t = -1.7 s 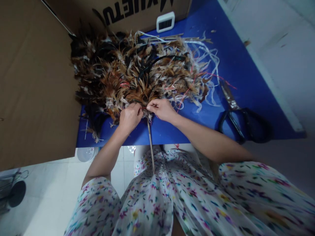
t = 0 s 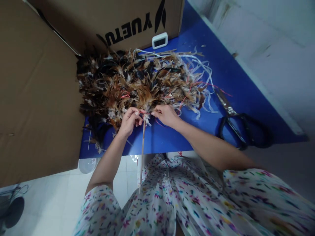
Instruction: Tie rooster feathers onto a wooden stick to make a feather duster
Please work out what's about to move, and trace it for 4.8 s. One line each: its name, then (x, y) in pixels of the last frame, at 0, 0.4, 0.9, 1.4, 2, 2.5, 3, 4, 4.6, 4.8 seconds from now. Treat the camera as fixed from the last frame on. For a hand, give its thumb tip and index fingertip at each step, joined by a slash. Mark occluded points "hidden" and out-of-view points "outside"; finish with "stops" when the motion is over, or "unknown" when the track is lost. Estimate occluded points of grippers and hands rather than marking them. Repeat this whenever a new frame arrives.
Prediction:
red string: (143, 112) (145, 115) (148, 115) (148, 117) (145, 114) (143, 116) (142, 115) (142, 114) (144, 111) (145, 111)
left hand: (139, 112)/(137, 113) (141, 111)/(140, 114) (143, 113)/(143, 115) (146, 115)/(146, 115) (146, 116)/(147, 117) (146, 116)/(148, 117) (147, 116)/(146, 116) (148, 114)/(144, 115) (147, 113)/(141, 113) (147, 115)/(145, 113)
right hand: (152, 113)/(152, 114) (152, 114)/(152, 115) (154, 114)/(152, 116) (152, 116)/(151, 118) (144, 113)/(146, 117) (150, 113)/(144, 114) (150, 113)/(145, 113) (148, 114)/(147, 117) stops

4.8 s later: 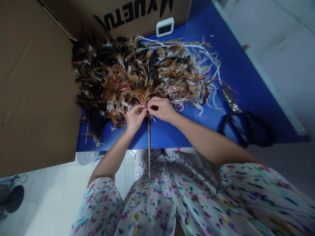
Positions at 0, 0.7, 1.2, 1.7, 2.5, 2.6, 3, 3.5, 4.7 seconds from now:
feather duster on wooden stick: (149, 94) (148, 94) (148, 94) (147, 94) (146, 95) (146, 95) (145, 96) (145, 95) (92, 42)
left hand: (148, 109)/(146, 108) (147, 110)/(146, 108) (145, 110)/(146, 110) (146, 112)/(147, 111) (141, 113)/(144, 112) (141, 114)/(143, 113) (140, 114)/(141, 115) (142, 112)/(141, 112) (108, 78)/(112, 84)
right hand: (150, 109)/(149, 111) (149, 110)/(149, 112) (149, 109)/(149, 111) (149, 109)/(148, 111) (151, 109)/(150, 111) (152, 109)/(151, 112) (153, 109)/(152, 113) (151, 110)/(149, 113) (161, 90)/(158, 93)

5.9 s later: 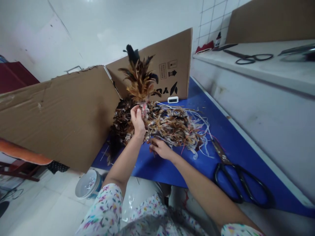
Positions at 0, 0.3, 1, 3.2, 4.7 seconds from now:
feather duster on wooden stick: (141, 92) (141, 91) (142, 91) (166, 76) (123, 107)
red string: (144, 107) (143, 107) (144, 107) (164, 94) hidden
left hand: (138, 108)/(138, 107) (137, 103)/(143, 102) (136, 123)/(138, 124) unknown
right hand: (149, 146)/(147, 145) (149, 147)/(147, 147) (149, 147)/(147, 146) (157, 137)/(157, 137) (149, 153)/(145, 142)

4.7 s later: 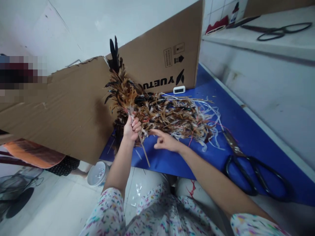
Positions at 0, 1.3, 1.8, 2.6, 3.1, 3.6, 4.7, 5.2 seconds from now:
feather duster on wooden stick: (126, 100) (124, 103) (129, 108) (131, 106) (134, 104) (139, 105) (146, 109) (146, 108)
red string: hidden hidden hidden (132, 117) (134, 113) (140, 113) (148, 117) hidden
small brown feather: hidden hidden hidden hidden hidden (160, 102) (153, 118) (148, 115)
left hand: (130, 115)/(134, 115) (129, 116)/(132, 118) (133, 121)/(135, 124) (134, 119)/(136, 122) (134, 115)/(140, 114) (139, 114)/(144, 115) (149, 116)/(149, 119) (149, 116)/(150, 119)
right hand: (155, 146)/(151, 135) (183, 110)/(176, 109) (158, 130)/(157, 136) (180, 122)/(184, 120) (160, 112)/(159, 113) (161, 104)/(161, 104) (152, 119)/(155, 120) (148, 119)/(151, 119)

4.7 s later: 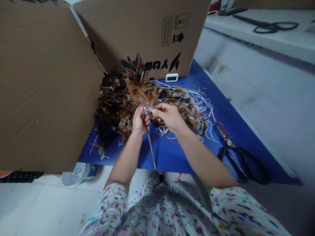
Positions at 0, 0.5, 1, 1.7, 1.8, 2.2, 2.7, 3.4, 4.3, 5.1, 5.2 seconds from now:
feather duster on wooden stick: (141, 97) (141, 95) (142, 94) (145, 95) (143, 94) (131, 92) (124, 91) (124, 92) (121, 93) (123, 94) (126, 92)
red string: (143, 108) hidden hidden hidden hidden (138, 107) (134, 106) (134, 107) (132, 106) (133, 106) hidden
small brown feather: (152, 109) (143, 105) (144, 104) (145, 105) (144, 104) hidden hidden hidden hidden hidden hidden
left hand: (144, 107)/(144, 110) (145, 107)/(145, 111) (144, 108)/(146, 113) (147, 107)/(148, 110) (146, 107)/(147, 111) (133, 104)/(136, 108) (128, 104)/(131, 109) (126, 104)/(130, 109) (126, 104)/(129, 109) (127, 104)/(131, 109) (129, 104)/(133, 109)
right hand: (151, 111)/(154, 112) (144, 110)/(147, 111) (144, 110)/(146, 110) (147, 111)/(146, 112) (147, 111)/(145, 111) (162, 102)/(160, 101) unknown

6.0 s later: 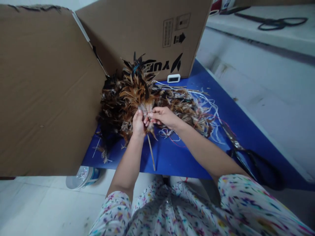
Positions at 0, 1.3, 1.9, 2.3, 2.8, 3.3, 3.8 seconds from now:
feather duster on wooden stick: (142, 98) (146, 98) (147, 97) (149, 97) (153, 97) (156, 95) (169, 89)
left hand: (141, 107)/(144, 114) (149, 109)/(149, 114) (150, 109)/(149, 114) (152, 110)/(151, 113) (155, 111)/(155, 113) (158, 109)/(155, 113) (164, 112)/(165, 113)
right hand: (147, 116)/(151, 117) (147, 115)/(155, 118) (150, 114)/(156, 114) (152, 115)/(154, 114) (156, 113)/(158, 112) (157, 112)/(158, 111) (156, 100)/(157, 105)

